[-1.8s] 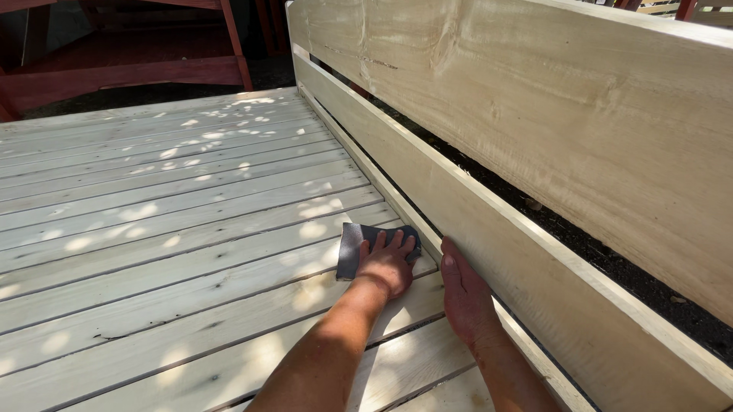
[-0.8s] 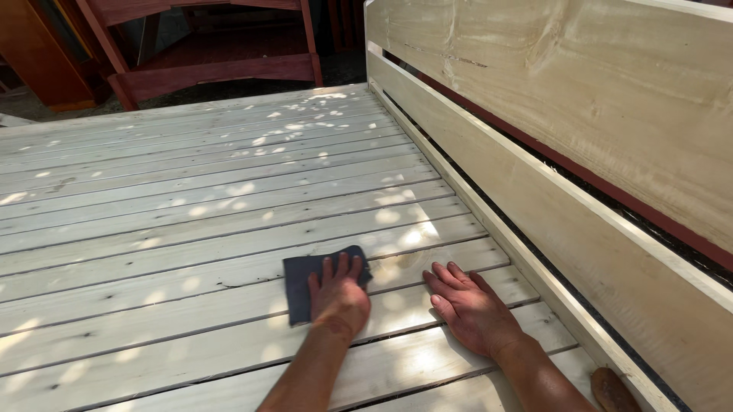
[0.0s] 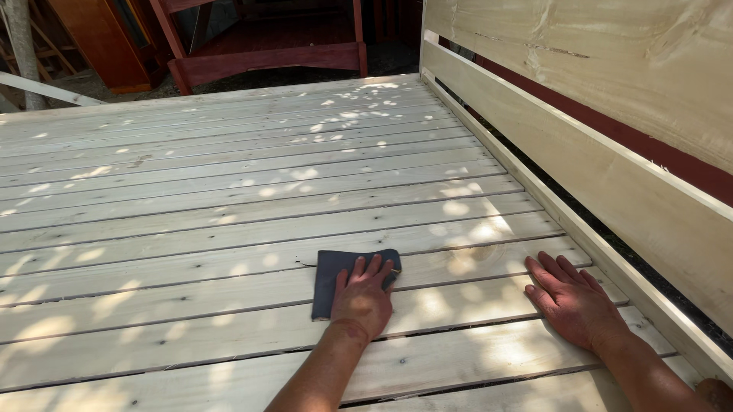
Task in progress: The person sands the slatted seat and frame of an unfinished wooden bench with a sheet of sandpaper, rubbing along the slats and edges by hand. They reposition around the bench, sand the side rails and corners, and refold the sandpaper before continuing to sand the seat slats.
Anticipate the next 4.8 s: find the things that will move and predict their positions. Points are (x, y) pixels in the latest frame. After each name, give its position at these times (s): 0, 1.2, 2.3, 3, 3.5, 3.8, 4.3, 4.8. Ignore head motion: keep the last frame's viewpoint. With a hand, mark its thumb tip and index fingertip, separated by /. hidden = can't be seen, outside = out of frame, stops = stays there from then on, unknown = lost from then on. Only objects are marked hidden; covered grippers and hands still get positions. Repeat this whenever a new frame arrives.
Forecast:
dark gray sandpaper sheet: (349, 279) (281, 287) (263, 331) (288, 323) (212, 322) (134, 334) (123, 336) (307, 308)
left hand: (385, 290)/(385, 266) (316, 294)/(317, 268) (303, 360)/(308, 318) (298, 359)/(313, 347) (220, 358)/(236, 352) (143, 376)/(178, 358) (133, 374)/(165, 363) (319, 346)/(334, 342)
right hand: (529, 289)/(530, 259) (369, 286)/(371, 257) (382, 276)/(382, 253) (462, 278)/(468, 257) (461, 280)/(465, 259) stops

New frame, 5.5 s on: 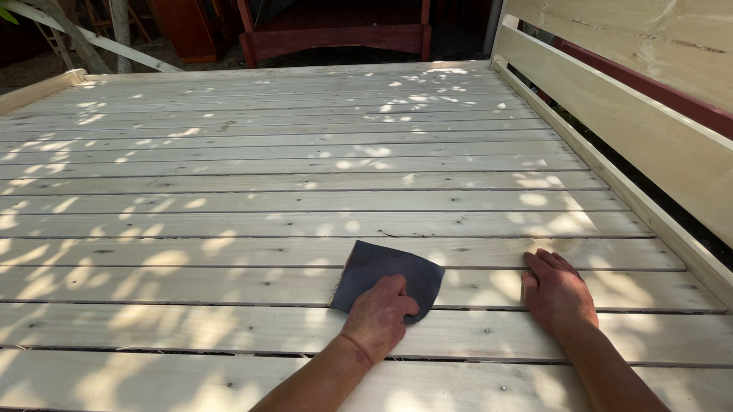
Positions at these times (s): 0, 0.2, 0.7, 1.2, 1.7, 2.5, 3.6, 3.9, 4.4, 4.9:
dark gray sandpaper sheet: (388, 279) (300, 280) (368, 280) (432, 280) (427, 282) (417, 278) (329, 278) (184, 283) (411, 285) (369, 320)
left hand: (396, 319)/(411, 317) (307, 311)/(330, 310) (378, 320)/(393, 316) (444, 322)/(455, 324) (442, 321)/(449, 323) (428, 313)/(444, 314) (329, 316)/(350, 311) (199, 308)/(223, 301) (419, 314)/(441, 315) (378, 369)/(399, 365)

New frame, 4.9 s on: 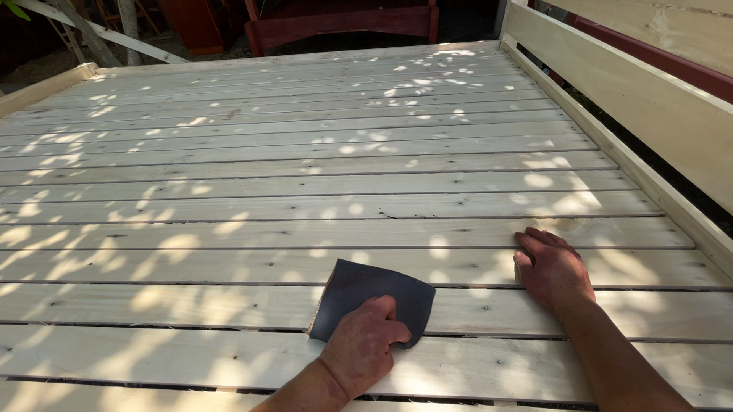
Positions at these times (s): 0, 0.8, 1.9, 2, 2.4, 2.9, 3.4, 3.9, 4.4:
dark gray sandpaper sheet: (372, 301) (394, 299) (521, 302) (571, 303) (521, 299) (570, 302) (667, 305) (481, 299) (586, 357)
left hand: (381, 348)/(403, 344) (400, 344)/(422, 339) (544, 338)/(563, 342) (594, 342)/(612, 346) (527, 332)/(562, 341) (590, 338)/(617, 342) (702, 340)/(720, 342) (490, 332)/(519, 336) (613, 401)/(638, 410)
right hand: (520, 254)/(520, 237) (527, 260)/(519, 236) (695, 331)/(702, 307) (704, 331)/(703, 304) outside outside outside outside outside

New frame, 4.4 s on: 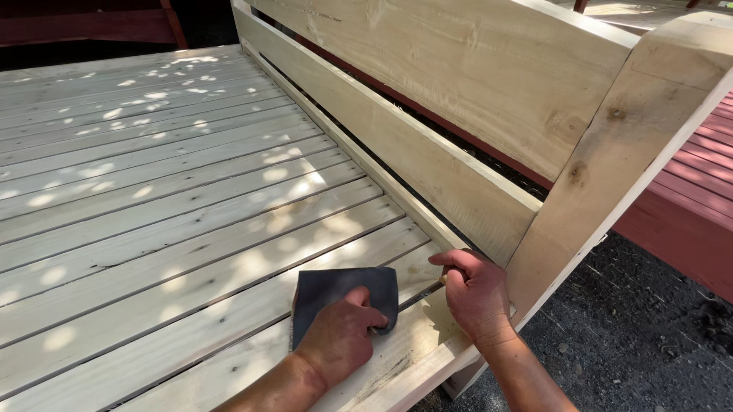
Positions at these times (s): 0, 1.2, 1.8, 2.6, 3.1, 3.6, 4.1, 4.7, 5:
dark gray sandpaper sheet: (345, 303) (296, 326) (289, 330) (312, 318) (299, 325) (293, 329) (296, 329) (308, 316) (315, 314)
left hand: (368, 326)/(384, 323) (318, 360)/(338, 349) (317, 362)/(336, 352) (332, 347)/(350, 344) (318, 358)/(345, 353) (316, 361)/(335, 354) (339, 342)/(343, 331) (347, 330)/(352, 308) (350, 333)/(344, 290)
right hand: (455, 267)/(435, 257) (373, 239)/(358, 241) (388, 243)/(376, 240) (393, 246)/(373, 240) (390, 248)/(371, 240) (389, 250)/(371, 242) (382, 254)/(370, 241) (339, 277)/(330, 277) (348, 283)/(336, 262)

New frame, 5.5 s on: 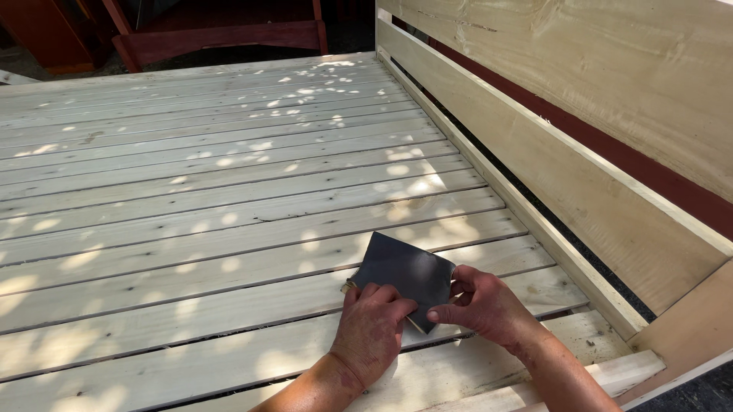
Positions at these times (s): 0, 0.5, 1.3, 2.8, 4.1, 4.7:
dark gray sandpaper sheet: (401, 278) (409, 280) (405, 356) (411, 355) (458, 332) (460, 347)
left hand: (402, 322)/(414, 312) (416, 309)/(361, 228) (388, 391)/(394, 349) (387, 358)/(403, 357) (433, 344)/(438, 342) (412, 348)/(427, 350)
right hand: (425, 318)/(434, 283) (414, 328)/(426, 295) (433, 348)/(432, 338) (510, 262)/(503, 260) (520, 268)/(512, 265) (504, 274)/(496, 271)

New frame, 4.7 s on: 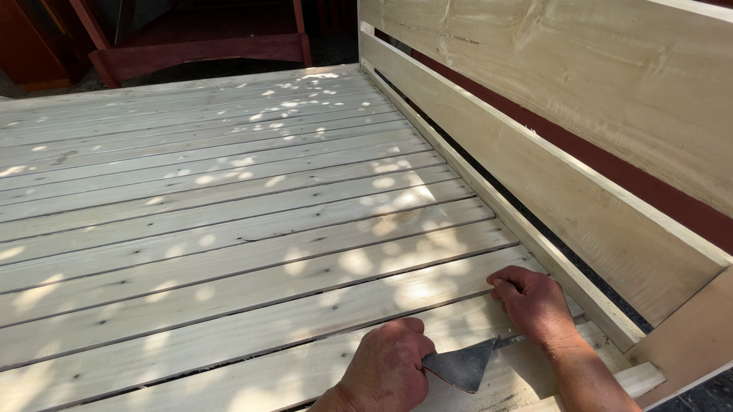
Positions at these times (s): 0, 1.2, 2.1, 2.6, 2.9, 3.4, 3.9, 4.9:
dark gray sandpaper sheet: (458, 365) (417, 291) (384, 287) (401, 283) (424, 308) (397, 338) (347, 354) (316, 359)
left hand: (410, 368)/(425, 370) (401, 317)/(395, 309) (378, 277)/(342, 238) (436, 299)/(420, 266) (459, 332)/(466, 324) (419, 382)/(434, 376) (374, 388)/(390, 381) (338, 401)/(357, 389)
right hand: (498, 284)/(490, 282) (467, 353)/(467, 350) (499, 293)/(500, 281) (498, 293)/(496, 290) (499, 294)/(496, 290) (484, 300)/(486, 299) (556, 253)/(535, 258) (439, 248)/(433, 255)

